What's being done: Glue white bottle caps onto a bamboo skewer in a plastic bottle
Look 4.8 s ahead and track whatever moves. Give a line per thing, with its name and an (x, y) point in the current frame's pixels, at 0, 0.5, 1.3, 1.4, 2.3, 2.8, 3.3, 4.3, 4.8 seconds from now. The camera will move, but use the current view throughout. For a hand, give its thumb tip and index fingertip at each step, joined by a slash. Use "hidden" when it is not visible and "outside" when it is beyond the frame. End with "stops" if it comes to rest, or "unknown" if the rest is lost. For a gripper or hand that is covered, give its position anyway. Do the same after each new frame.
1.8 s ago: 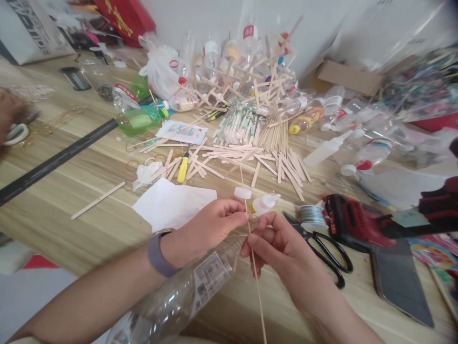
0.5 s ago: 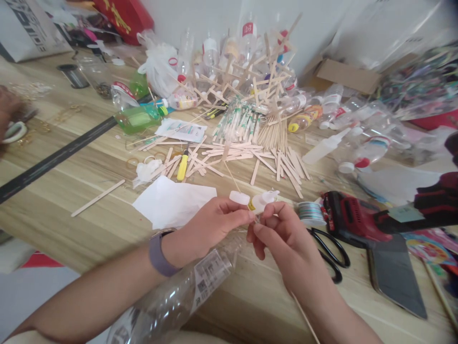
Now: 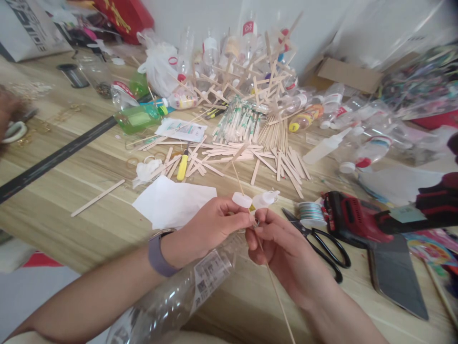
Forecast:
left hand: (259, 221)/(260, 240) (258, 223)/(261, 240) (259, 221)/(263, 238) (260, 222)/(263, 239) (250, 227)/(249, 231) (248, 225)/(248, 235) (247, 221)/(246, 229) (249, 217)/(247, 222) (254, 218)/(255, 226)
right hand: (253, 229)/(262, 226) (254, 232)/(261, 229) (255, 230)/(260, 228) (254, 231)/(260, 228) (251, 230)/(269, 227) (249, 228)/(263, 226) (250, 222)/(262, 225) (248, 222)/(250, 230) (252, 219)/(254, 230)

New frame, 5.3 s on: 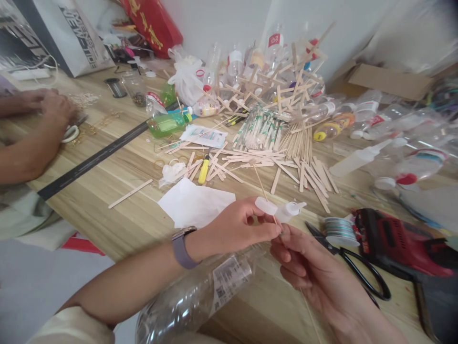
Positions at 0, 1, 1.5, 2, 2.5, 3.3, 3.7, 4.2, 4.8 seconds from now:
bamboo skewer with white bottle cap: (285, 248) (290, 255) (293, 258) (292, 259) (292, 258) (292, 250) (289, 243) (287, 247) (288, 252)
glue bottle with yellow label: (286, 212) (286, 212) (286, 212) (286, 212) (286, 212) (286, 212) (286, 212) (307, 213) (355, 214)
left hand: (283, 229)/(281, 239) (286, 225)/(279, 241) (290, 231)/(283, 245) (293, 233)/(284, 247) (292, 229)/(284, 245) (276, 211)/(274, 220) (271, 206)/(270, 213) (270, 208)/(267, 219) (270, 211)/(268, 220)
right hand: (278, 232)/(282, 241) (282, 232)/(280, 243) (280, 238)/(284, 242) (283, 242)/(283, 246) (282, 240)/(282, 243) (304, 231)/(307, 246) (298, 221)/(306, 212) unknown

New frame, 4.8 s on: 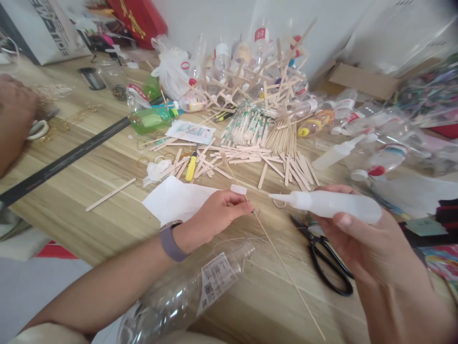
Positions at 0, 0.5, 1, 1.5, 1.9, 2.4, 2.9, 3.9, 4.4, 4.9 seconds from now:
glue bottle with yellow label: (331, 204) (336, 216) (326, 220) (323, 221) (322, 223) (321, 224) (322, 226) (327, 229) (327, 225) (329, 225)
left hand: (256, 206)/(254, 214) (258, 207)/(255, 218) (260, 210)/(253, 222) (260, 211)/(252, 224) (262, 214)/(250, 225) (262, 215)/(250, 226) (262, 216)/(253, 227) stops
right hand: (331, 212)/(326, 190) (334, 221)/(329, 202) (307, 220)/(315, 207) (306, 222)/(314, 208) (306, 224)/(313, 209) (301, 224)/(310, 210) (300, 226)/(307, 212) (303, 226)/(312, 215) (305, 221)/(314, 212) (309, 221)/(315, 212)

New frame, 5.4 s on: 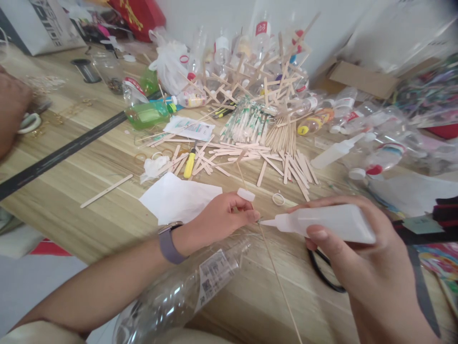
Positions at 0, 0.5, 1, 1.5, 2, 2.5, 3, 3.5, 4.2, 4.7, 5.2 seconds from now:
glue bottle with yellow label: (326, 224) (322, 229) (326, 234) (326, 235) (330, 232) (333, 228) (330, 224) (330, 224) (352, 215) (320, 201) (293, 203)
right hand: (303, 219)/(313, 211) (296, 225)/(308, 214) (296, 229)/(307, 216) (294, 229)/(304, 216) (296, 227)/(307, 216) (299, 223)/(310, 213) (304, 219)/(313, 212) (306, 218)/(316, 211) (336, 205)/(333, 198) (320, 194)/(308, 186) unknown

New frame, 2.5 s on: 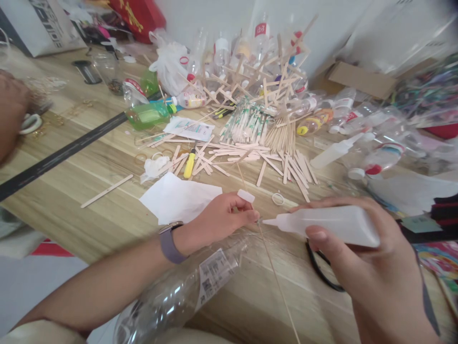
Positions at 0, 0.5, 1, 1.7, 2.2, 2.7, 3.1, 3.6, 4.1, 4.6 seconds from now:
glue bottle with yellow label: (329, 226) (327, 222) (327, 221) (348, 212) (317, 199) (291, 202) (276, 203) stops
left hand: (260, 214)/(251, 226) (260, 214)/(254, 226) (262, 215)/(254, 226) (262, 212)/(255, 224) (261, 212)/(257, 222) (260, 211)/(259, 221) (260, 209)/(259, 219) (259, 207)/(256, 218) (259, 208)/(254, 221) (261, 210)/(254, 224)
right hand: (298, 221)/(308, 212) (302, 217)/(311, 211) (305, 217)/(314, 210) (334, 203)/(331, 197) (318, 193)/(306, 185) unknown

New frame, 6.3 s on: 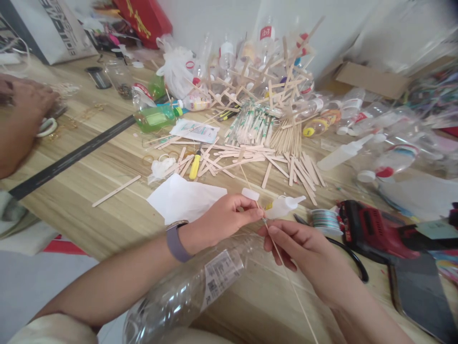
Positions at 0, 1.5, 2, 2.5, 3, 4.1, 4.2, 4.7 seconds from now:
bamboo skewer with white bottle cap: (276, 248) (278, 247) (278, 252) (277, 253) (279, 259) (275, 251) stops
left hand: (269, 212)/(265, 226) (270, 209)/(260, 215) (271, 215)/(264, 222) (274, 221)/(264, 225) stops

